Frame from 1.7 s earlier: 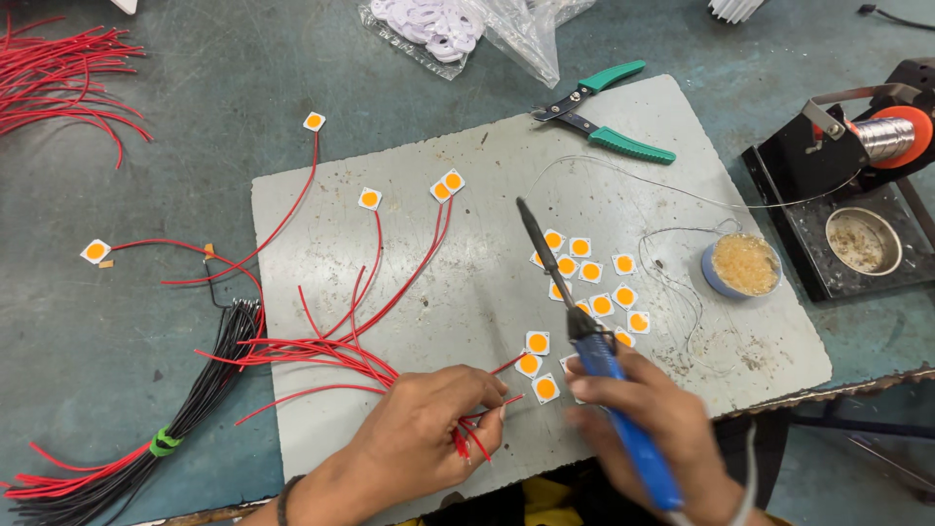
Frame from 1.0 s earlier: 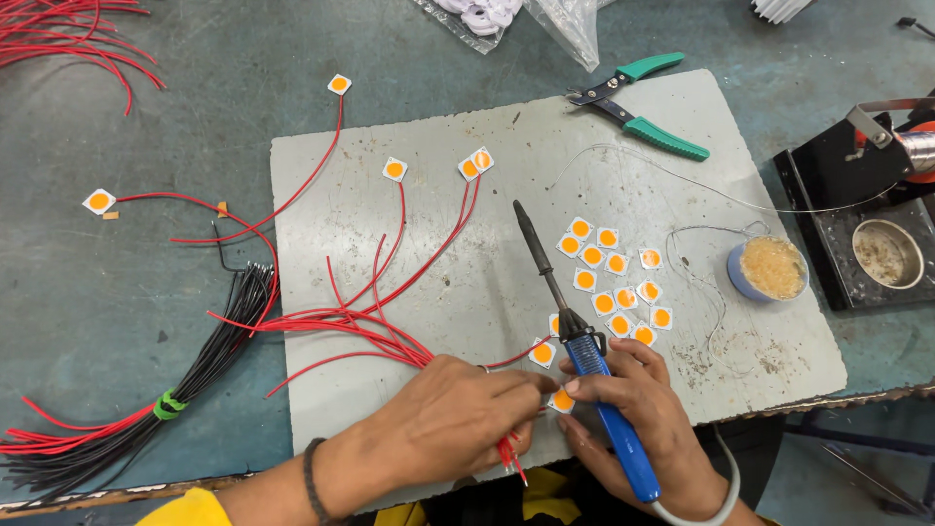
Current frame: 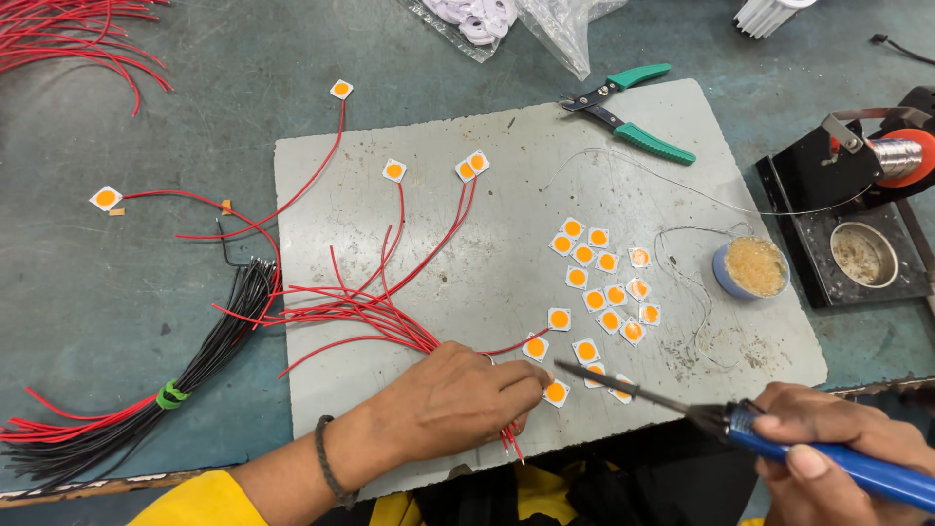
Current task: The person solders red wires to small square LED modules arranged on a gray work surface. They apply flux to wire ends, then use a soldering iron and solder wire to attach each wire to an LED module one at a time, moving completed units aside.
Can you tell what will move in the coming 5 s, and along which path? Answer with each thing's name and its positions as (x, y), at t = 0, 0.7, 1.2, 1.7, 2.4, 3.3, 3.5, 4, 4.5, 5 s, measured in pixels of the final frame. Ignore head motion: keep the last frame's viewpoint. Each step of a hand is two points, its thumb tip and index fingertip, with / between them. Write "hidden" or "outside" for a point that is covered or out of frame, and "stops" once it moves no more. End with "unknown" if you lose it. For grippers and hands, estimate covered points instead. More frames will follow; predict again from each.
square LED module: (555, 392) (556, 390) (556, 392) (558, 390) (556, 392) (498, 278) (512, 322) (531, 358) stops
left hand: (512, 408)/(526, 393) (510, 410)/(523, 395) (511, 414)/(527, 396) (514, 411)/(519, 401) (511, 419)/(528, 398) (464, 333)/(478, 312) (471, 351)/(496, 332) (507, 406)/(502, 396) (505, 417)/(505, 395) (501, 413)/(504, 399)
right hand: (779, 447)/(786, 434) (748, 463)/(739, 440) (756, 462)/(748, 445) (741, 463)/(729, 447) (801, 453)/(770, 432) (579, 386)/(577, 362) (556, 399)/(577, 355) (548, 400)/(562, 365) (611, 391)/(618, 351) (805, 445)/(814, 425)

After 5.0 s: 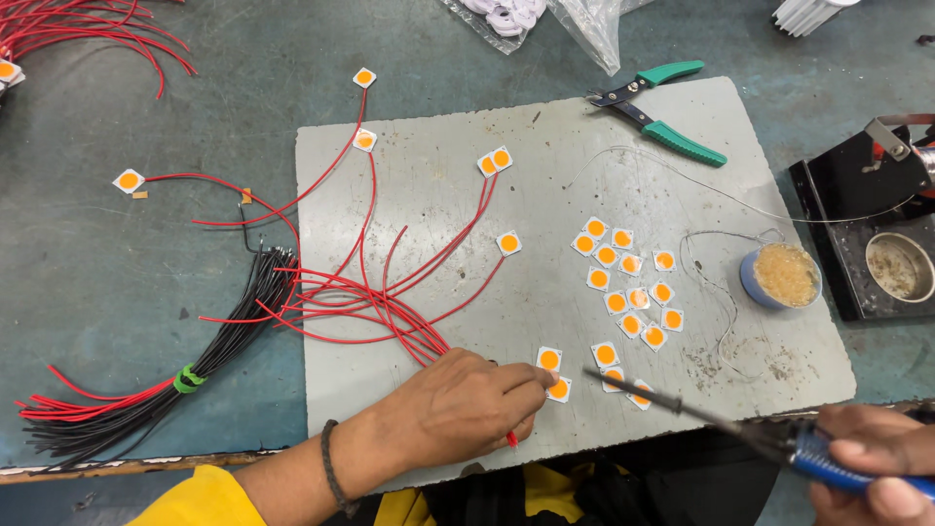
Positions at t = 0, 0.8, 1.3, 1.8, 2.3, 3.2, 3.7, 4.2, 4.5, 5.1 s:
square LED module: (548, 358) (548, 358) (548, 358) (548, 358) (548, 358) (548, 358) (548, 358) (536, 287) (533, 275) (525, 249)
left hand: (519, 415)/(522, 400) (522, 414)/(525, 401) (517, 417)/(523, 403) (511, 415)/(526, 401) (517, 421)/(528, 400) (517, 403)/(516, 393) (512, 395)/(494, 393) (510, 348)/(504, 331) (518, 316)/(528, 297) (579, 390)/(595, 379)
right hand: (834, 464)/(845, 444) (736, 470)/(736, 458) (768, 476)/(759, 456) (755, 471)/(753, 457) (752, 469)/(747, 453) outside outside outside outside (745, 417)/(753, 377)

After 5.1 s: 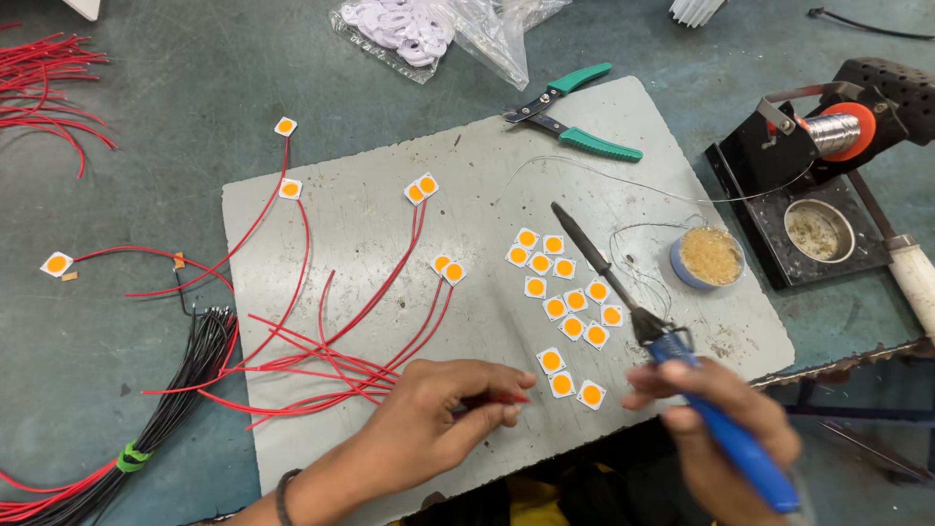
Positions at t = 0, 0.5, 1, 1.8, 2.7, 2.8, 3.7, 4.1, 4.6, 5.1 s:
left hand: (507, 407)/(522, 393) (499, 431)/(506, 411) (507, 459)/(503, 427) (497, 437)/(499, 424) (499, 441)/(499, 427) (498, 443)/(499, 428) (499, 446)/(506, 422) (498, 446)/(508, 422) (478, 397)/(471, 379) (468, 362)/(482, 331)
right hand: (667, 406)/(670, 366) (548, 413)/(557, 385) (543, 431)/(555, 405) (777, 461)/(780, 446) (705, 476)/(697, 468) (715, 483)/(705, 468) (754, 473)/(734, 453) (775, 435)/(786, 418) (609, 369)/(595, 350) (551, 370)/(548, 347)

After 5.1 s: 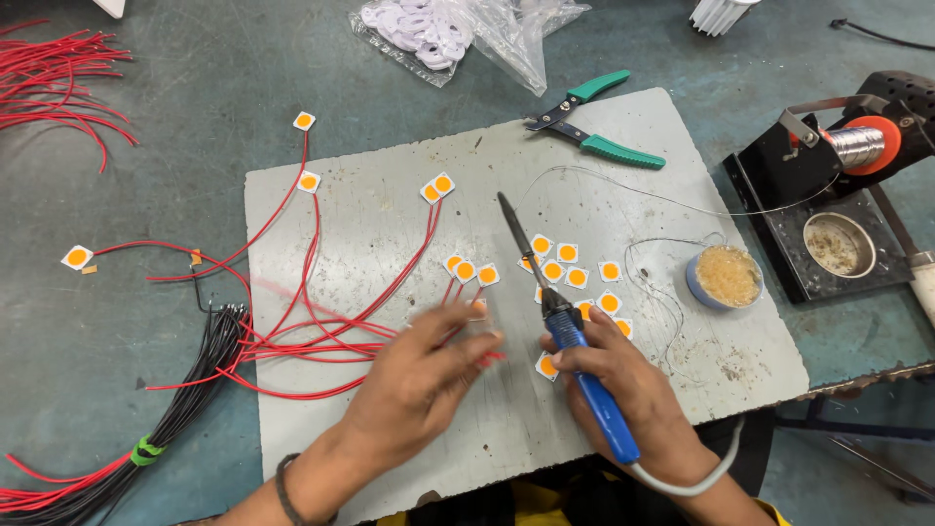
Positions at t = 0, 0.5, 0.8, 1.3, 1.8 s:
left hand: (484, 368)/(499, 338) (501, 426)/(495, 414) (507, 439)/(510, 403) (509, 443)/(507, 407) (509, 439)/(502, 414)
right hand: (565, 378)/(564, 356) (543, 410)/(558, 376) (556, 409)/(562, 378) (791, 460)/(786, 436) (729, 467)/(729, 450)

